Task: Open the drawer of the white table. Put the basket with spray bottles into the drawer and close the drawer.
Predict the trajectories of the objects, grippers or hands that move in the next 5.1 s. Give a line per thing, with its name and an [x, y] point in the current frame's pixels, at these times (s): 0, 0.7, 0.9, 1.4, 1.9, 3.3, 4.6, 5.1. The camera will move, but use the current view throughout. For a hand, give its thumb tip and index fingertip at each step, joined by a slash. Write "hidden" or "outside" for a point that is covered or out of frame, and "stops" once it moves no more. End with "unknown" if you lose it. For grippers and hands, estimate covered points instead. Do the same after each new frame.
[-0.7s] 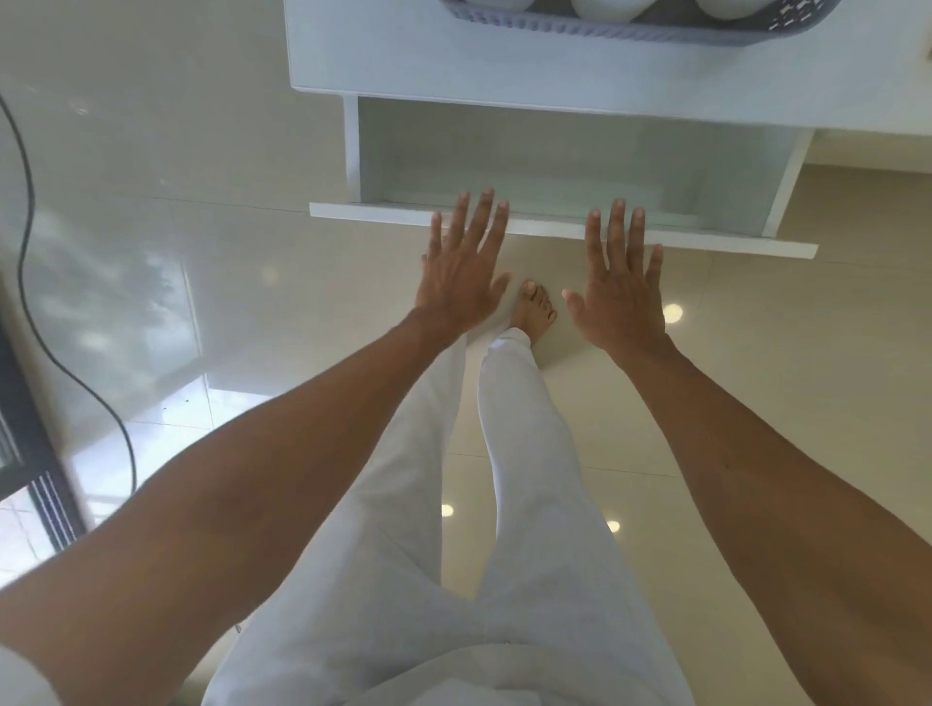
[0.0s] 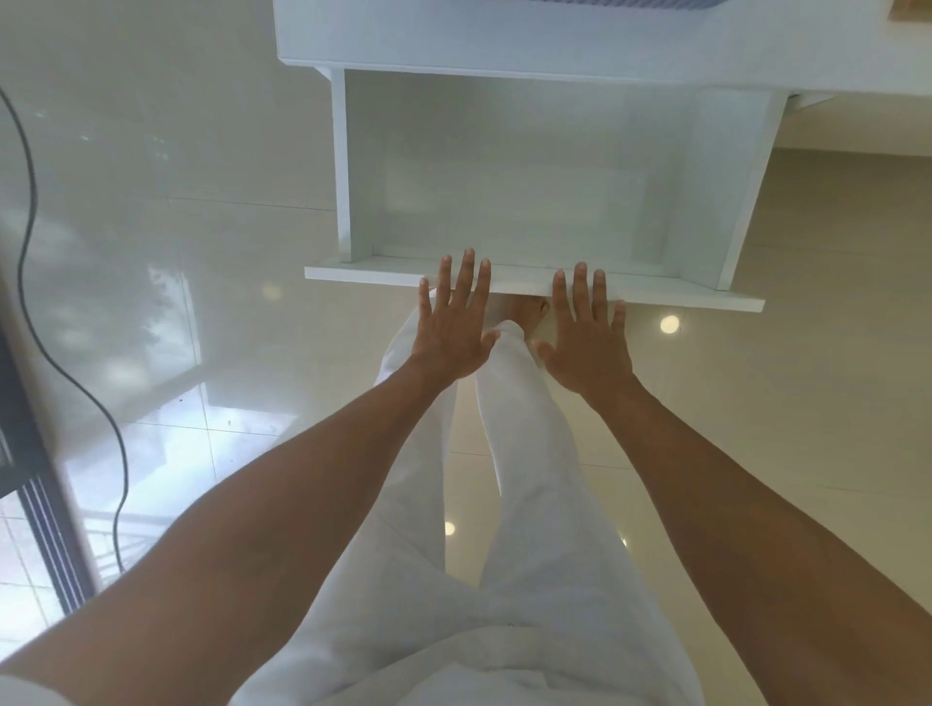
white drawer: [539, 218] [526, 261] [525, 259] [527, 338] stops
gray basket with spray bottles: [633, 3] [633, 3] [633, 3] [633, 3] [633, 3] outside [531, 235] [516, 236]
left hand: [501, 332]/[481, 265] [487, 395]/[476, 344] [484, 387]/[476, 345] [374, 128]/[384, 128] outside outside [393, 237]/[402, 244] [411, 258]/[414, 261]
right hand: [535, 339]/[566, 275] [524, 409]/[550, 353] [522, 409]/[549, 354] [726, 104]/[716, 122] outside outside [648, 268]/[639, 252] [611, 260]/[606, 248]

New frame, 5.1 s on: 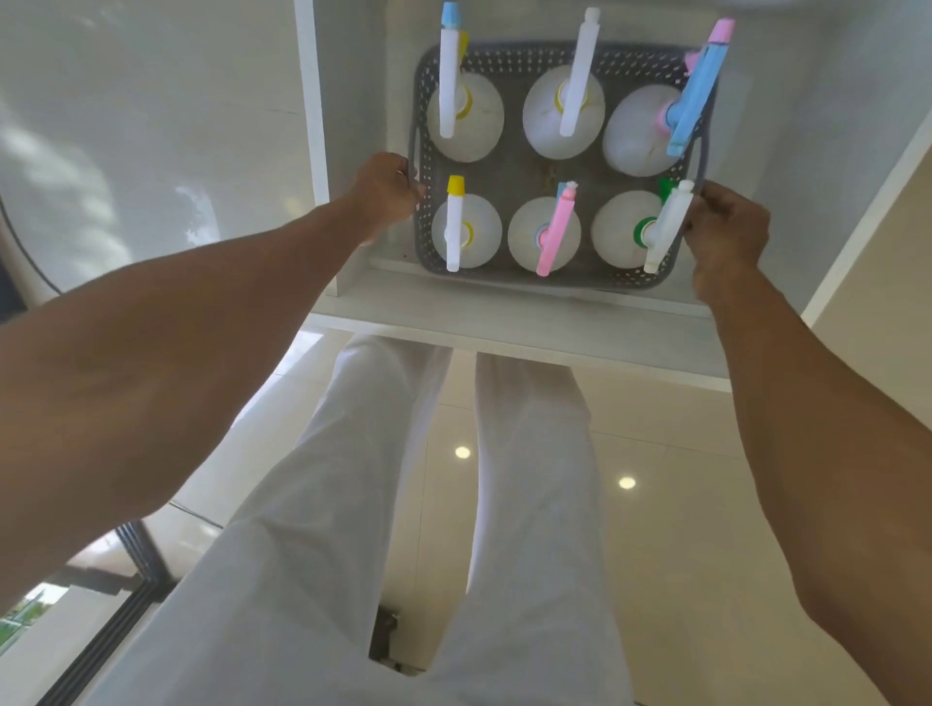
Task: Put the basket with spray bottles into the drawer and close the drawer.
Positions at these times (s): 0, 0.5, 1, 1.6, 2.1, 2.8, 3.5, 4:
white drawer: [553, 313] [553, 313] [553, 313] [555, 298] [559, 281] [581, 182] [616, 14] hidden
left hand: [414, 191]/[416, 197] [440, 182]/[422, 176] [414, 286]/[405, 235] [467, 402]/[461, 324] [471, 380]/[467, 301] [487, 286]/[477, 197] [521, 124]/[499, 6] outside
right hand: [683, 210]/[679, 191] [688, 213]/[670, 195] [662, 327]/[684, 285] [555, 428]/[604, 368] [566, 412]/[612, 344] [608, 327]/[652, 231] [664, 173]/[723, 18] outside

